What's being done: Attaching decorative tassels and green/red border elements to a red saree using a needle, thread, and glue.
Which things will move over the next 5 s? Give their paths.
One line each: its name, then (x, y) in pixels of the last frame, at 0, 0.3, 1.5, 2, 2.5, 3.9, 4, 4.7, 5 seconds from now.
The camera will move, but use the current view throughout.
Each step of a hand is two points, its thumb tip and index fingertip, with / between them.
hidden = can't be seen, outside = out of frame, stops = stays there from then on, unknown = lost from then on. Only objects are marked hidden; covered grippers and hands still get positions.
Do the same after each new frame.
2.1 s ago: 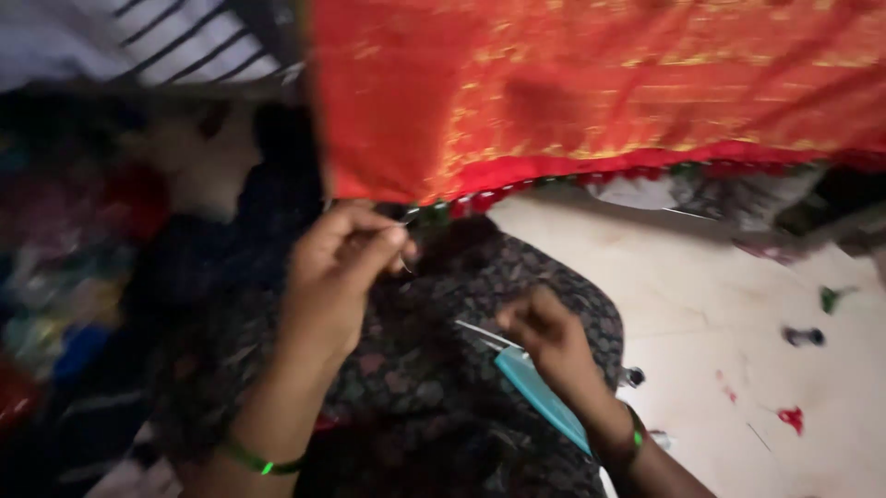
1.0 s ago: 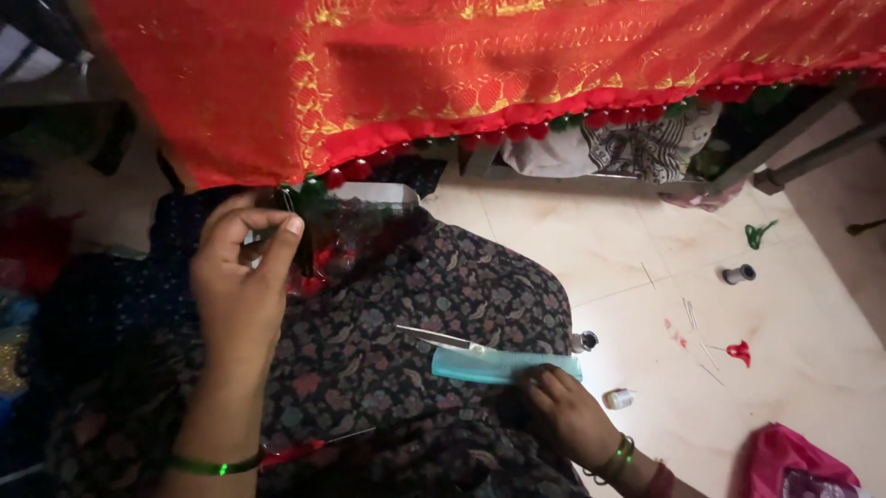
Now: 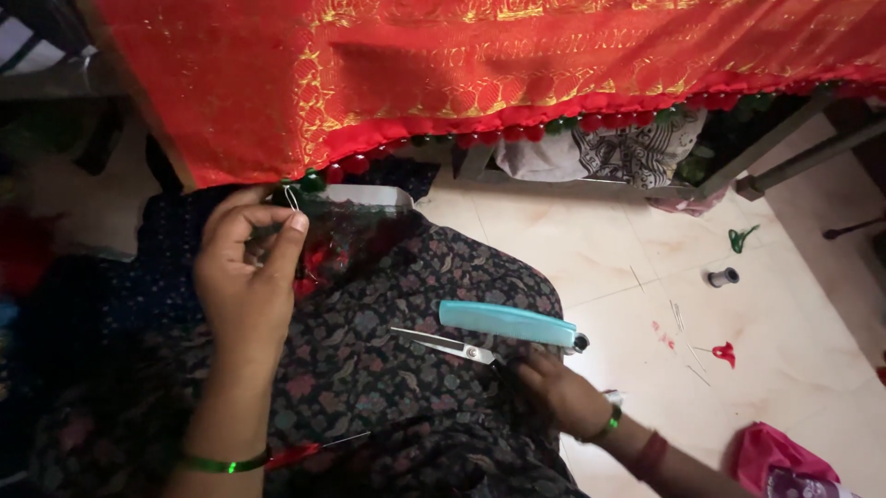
black-handled scissors: (473, 354) (520, 375) (416, 269) (400, 256) (432, 259) (391, 214) (401, 226) (451, 394) (451, 394)
red saree with tassels: (436, 72) (431, 75) (381, 61) (391, 62) (411, 55) (424, 33) stops
green thread bundle with needle: hidden hidden hidden hidden (279, 246) (313, 196) (316, 222) (308, 415) (310, 395)
left hand: (301, 220)/(292, 218) (306, 216)/(295, 217) (241, 215)/(234, 222) (251, 221)/(245, 222) (248, 174)/(254, 147) (294, 206)/(309, 212) (289, 217)/(302, 216) outside outside
right hand: (530, 394)/(516, 368) (553, 424)/(542, 390) (479, 327)/(478, 311) (466, 309)/(464, 303) (494, 309)/(490, 284) (458, 274)/(473, 233) (474, 275)/(476, 242) (424, 315)/(416, 315) (331, 322)/(313, 320)

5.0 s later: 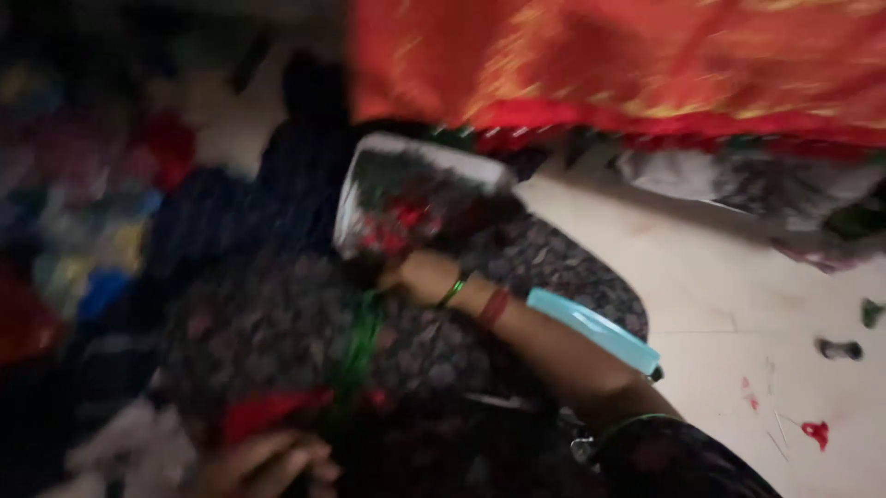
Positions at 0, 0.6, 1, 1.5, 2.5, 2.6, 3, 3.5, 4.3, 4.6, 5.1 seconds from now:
small glue bottle: (642, 429) (642, 429) (642, 429) (642, 429) (642, 429) (642, 429) (653, 357) (675, 212) (383, 174) (382, 176) (362, 187)
red saree with tassels: (616, 66) (584, 44) (572, 49) (557, 46) (352, 105) (372, 98) (475, 34) (557, 27) (559, 40) (560, 44) (554, 45)
green thread bundle with needle: (359, 349) (557, 196) (462, 310) stops
left hand: (285, 459)/(304, 441) (324, 142)/(334, 126) (366, 137)/(389, 124) (359, 143)/(386, 131) (402, 153)/(397, 148) (407, 149)/(401, 152) (430, 132)/(414, 102) (337, 118)/(355, 86) (338, 150)/(383, 137) (338, 154)/(383, 142) (335, 154)/(384, 146)
right hand: (397, 287)/(380, 282) (590, 235)/(609, 212) (502, 231)/(494, 220) (468, 255)/(459, 241) (625, 351)/(612, 329) (656, 337)/(651, 321) (627, 398)/(638, 402) (631, 230)/(648, 205) (455, 192)/(472, 159) (459, 196)/(474, 160) (450, 199)/(464, 163)

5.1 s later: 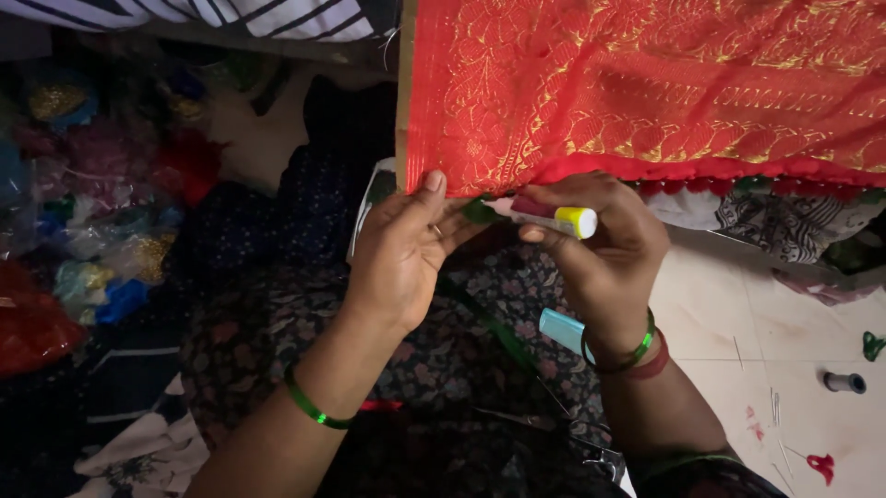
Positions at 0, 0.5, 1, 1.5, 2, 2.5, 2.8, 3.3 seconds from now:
small glue bottle: (547, 216) (579, 208) (756, 364) (644, 450) stops
red saree with tassels: (634, 91) (628, 91) (607, 86) stops
green thread bundle with needle: (501, 335) (501, 335) (501, 335) (482, 320) (582, 343) (631, 334) (597, 334) (578, 346)
left hand: (428, 176)/(470, 172) (424, 178)/(456, 172) (495, 306)/(500, 300) (555, 401)/(559, 388) (581, 348)/(593, 338) (560, 325)/(568, 303) (613, 345)/(620, 335) (571, 340)/(585, 332)
right hand: (531, 226)/(549, 194) (560, 224)/(582, 194) (727, 361)/(755, 357) (659, 413)/(668, 411) (649, 340)/(646, 331) (825, 350)/(829, 340) (653, 338)/(663, 323) (611, 330)/(610, 324)

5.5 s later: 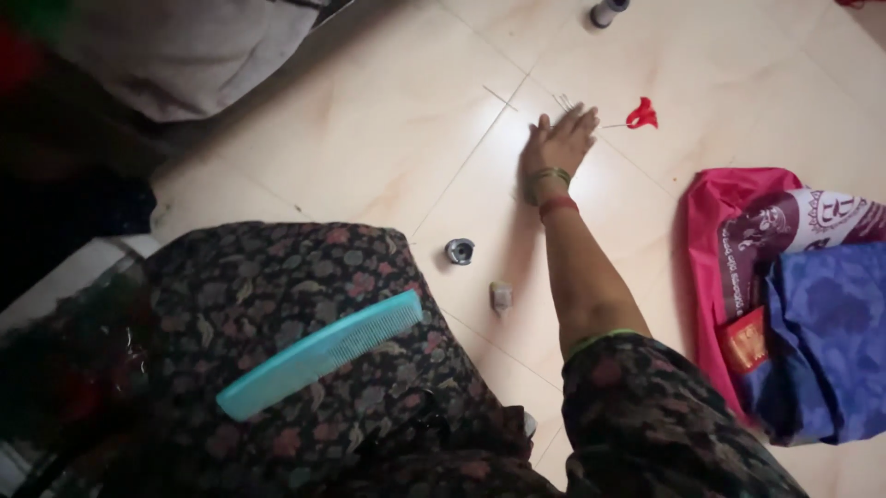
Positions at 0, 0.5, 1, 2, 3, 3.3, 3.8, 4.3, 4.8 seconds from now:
loose sewing needles: (565, 104) hidden hidden hidden hidden outside stops
right hand: (545, 118)/(585, 105) (470, 137)/(474, 96) (431, 142)/(431, 118) (199, 474)/(200, 472) (124, 421)/(103, 427) outside outside outside outside

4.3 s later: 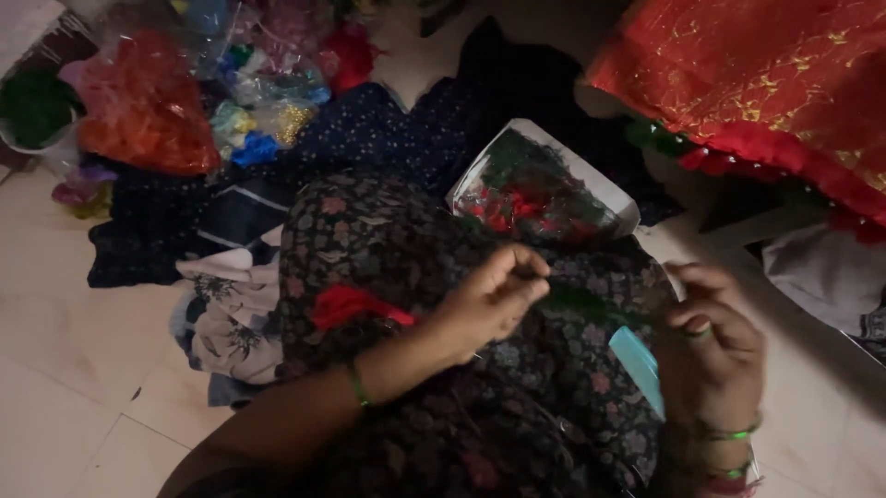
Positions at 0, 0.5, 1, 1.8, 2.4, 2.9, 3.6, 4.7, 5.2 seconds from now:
green thread bundle with needle: (588, 306) (606, 336) (412, 245) hidden hidden hidden hidden hidden hidden
red thread bundle with needle: (357, 304) (357, 304) (357, 304) (357, 304) (357, 304) (465, 334) (617, 279) hidden outside
left hand: (539, 287)/(543, 278) (603, 358)/(590, 365) (367, 253)/(371, 259) outside (237, 207)/(224, 180) (410, 331)/(420, 320) (504, 249)/(504, 245) (615, 325)/(633, 329) (661, 341)/(702, 271)
right hand: (696, 341)/(665, 336) (642, 328)/(630, 328) (677, 318)/(679, 300) (671, 327)/(667, 308) (515, 346)/(507, 328) (507, 378)/(500, 350) (546, 302)/(538, 294) (699, 366)/(698, 343) (811, 344)/(828, 333)

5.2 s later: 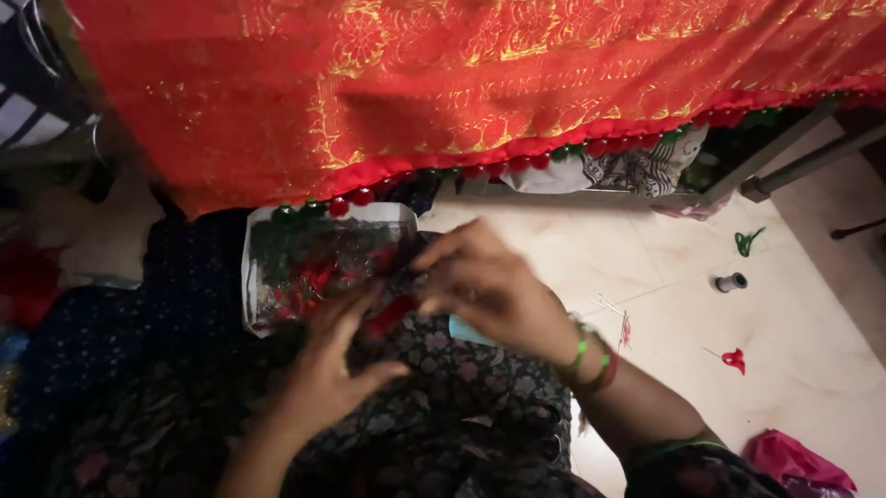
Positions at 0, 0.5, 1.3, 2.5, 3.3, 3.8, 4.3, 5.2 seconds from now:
red saree with tassels: (415, 86) (415, 86) (335, 119) (417, 88) (438, 93) (378, 118) (441, 97) (382, 111)
red thread bundle with needle: (392, 313) (454, 279) (290, 279) hidden hidden hidden (311, 308) (301, 257)
left hand: (397, 355)/(374, 287) (350, 293)/(319, 235) (278, 282)/(282, 260) (271, 268)/(266, 217) (281, 253)/(290, 216) (295, 271)/(306, 249) (277, 255)/(297, 266) (273, 240)/(307, 239)
right hand: (426, 308)/(424, 295) (527, 210)/(519, 188) (334, 265)/(323, 258) (334, 291)/(323, 276) (336, 290)/(318, 274) (347, 259)/(339, 237) (309, 286)/(287, 271) (311, 186)/(330, 181)

